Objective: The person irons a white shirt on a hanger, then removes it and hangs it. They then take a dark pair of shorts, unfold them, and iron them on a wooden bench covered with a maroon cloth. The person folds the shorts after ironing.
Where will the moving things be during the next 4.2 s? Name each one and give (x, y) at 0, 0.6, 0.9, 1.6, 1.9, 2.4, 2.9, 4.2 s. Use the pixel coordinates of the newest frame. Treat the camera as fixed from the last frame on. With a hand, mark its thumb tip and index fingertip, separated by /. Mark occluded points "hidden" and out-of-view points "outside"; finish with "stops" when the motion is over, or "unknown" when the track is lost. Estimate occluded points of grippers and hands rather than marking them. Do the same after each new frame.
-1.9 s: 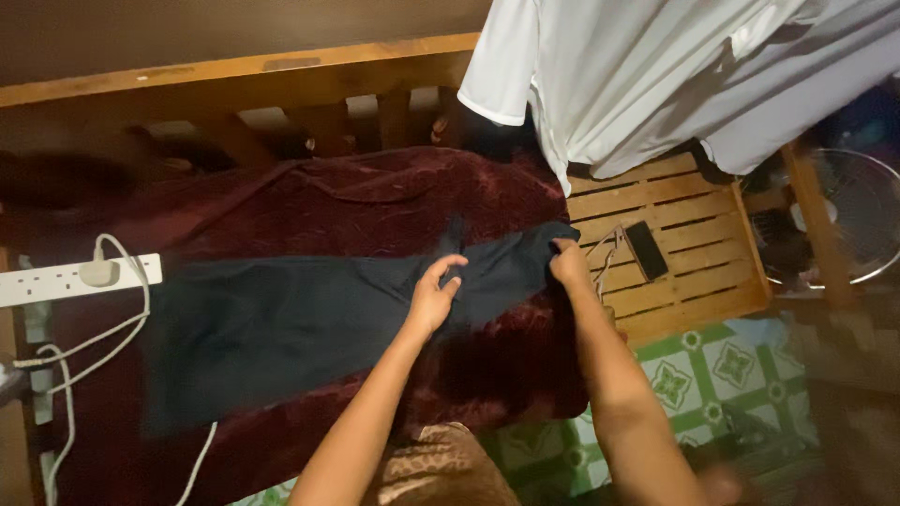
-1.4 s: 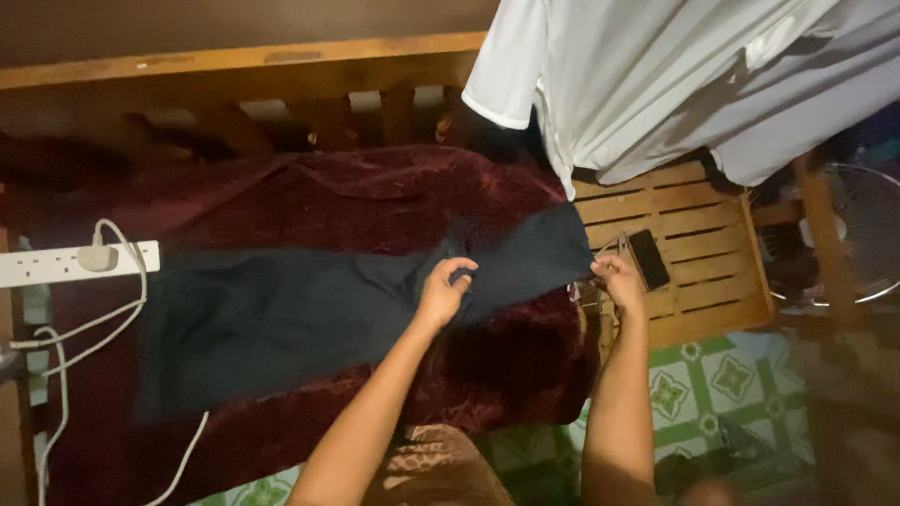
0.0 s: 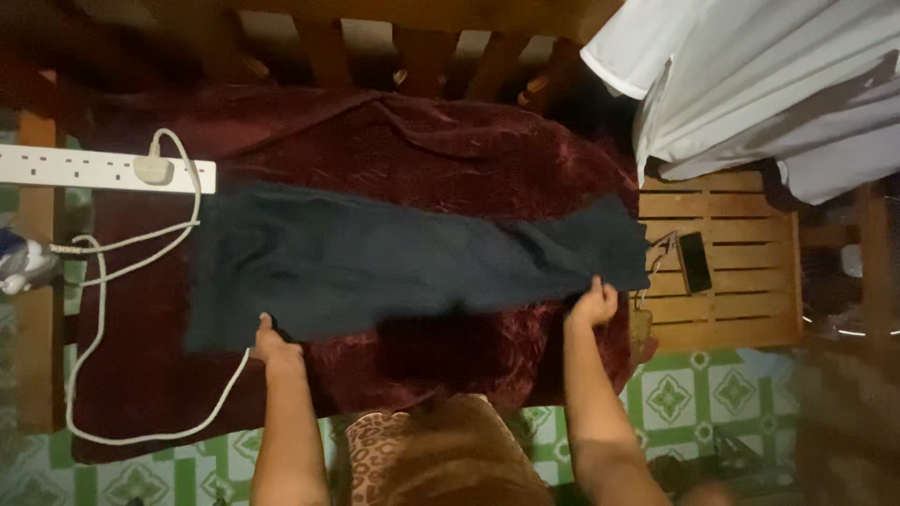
dark trousers: (411, 264) (409, 267) (394, 195) (414, 255) (411, 259) (413, 266) (420, 276) (410, 259)
left hand: (262, 310)/(265, 315) (234, 296)/(244, 289) (129, 210)/(139, 191) (271, 310)/(274, 310) (273, 308)/(276, 309) (249, 299)/(206, 325) (310, 206)/(310, 177) (263, 299)/(230, 282)
right hand: (596, 273)/(597, 279) (610, 243)/(606, 236) (724, 173)/(701, 163) (604, 263)/(616, 272) (589, 261)/(594, 271) (592, 253)/(621, 247) (546, 243)/(543, 231) (479, 271)/(493, 243)

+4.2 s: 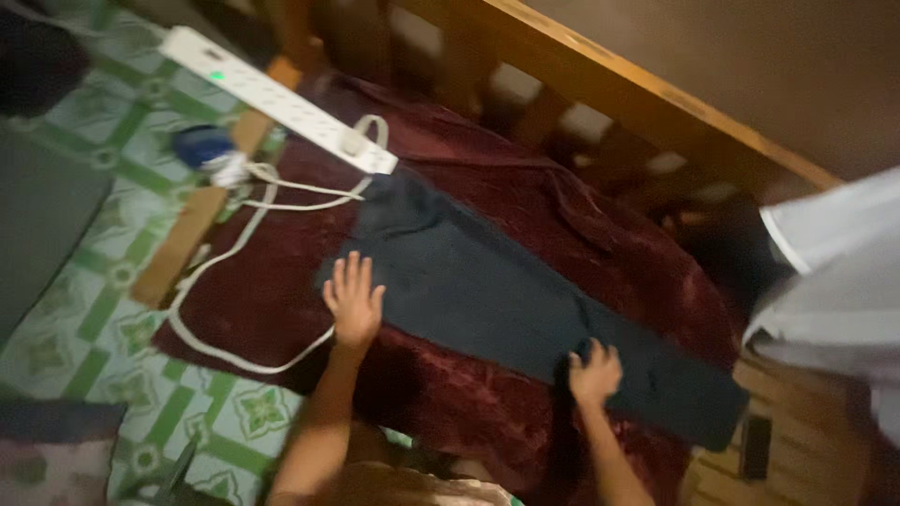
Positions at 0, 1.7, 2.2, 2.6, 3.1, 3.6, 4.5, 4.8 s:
dark trousers: (506, 309) (526, 305) stops
blue and white iron: (208, 155) (361, 92) (519, 286) (492, 292) (488, 259) (485, 232) (530, 294) (465, 289)
left hand: (382, 286)/(366, 258) (344, 196)/(340, 180) (365, 317)/(360, 324) (377, 299)/(370, 305) (468, 291)/(466, 260) (461, 296)/(454, 263) (410, 284)/(387, 255) (369, 271)/(346, 259)
right hand: (571, 352)/(597, 333) (390, 151)/(380, 136) (527, 302)/(535, 305) (493, 299)/(508, 302) (487, 270)/(503, 256) (481, 246)/(500, 230) (528, 296)/(542, 289) (469, 295)/(477, 281)

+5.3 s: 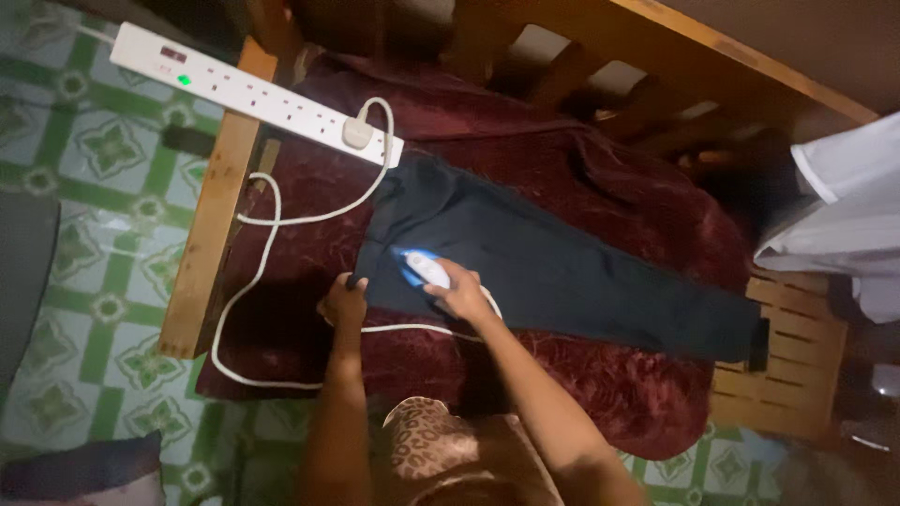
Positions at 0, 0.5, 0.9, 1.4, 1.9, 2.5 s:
blue and white iron: (426, 274) (565, 293) (489, 269) (610, 300) (603, 282) (628, 335)
left hand: (366, 281)/(354, 278) (366, 272)/(350, 262) (458, 266)/(448, 239) (478, 278)/(471, 248) (517, 282)/(518, 251) (530, 245)/(536, 212)
right hand: (426, 288)/(435, 259) (556, 287)/(569, 278) (481, 283)/(500, 264) (605, 304)/(623, 298) (596, 286)/(615, 279) (623, 335)/(638, 333)

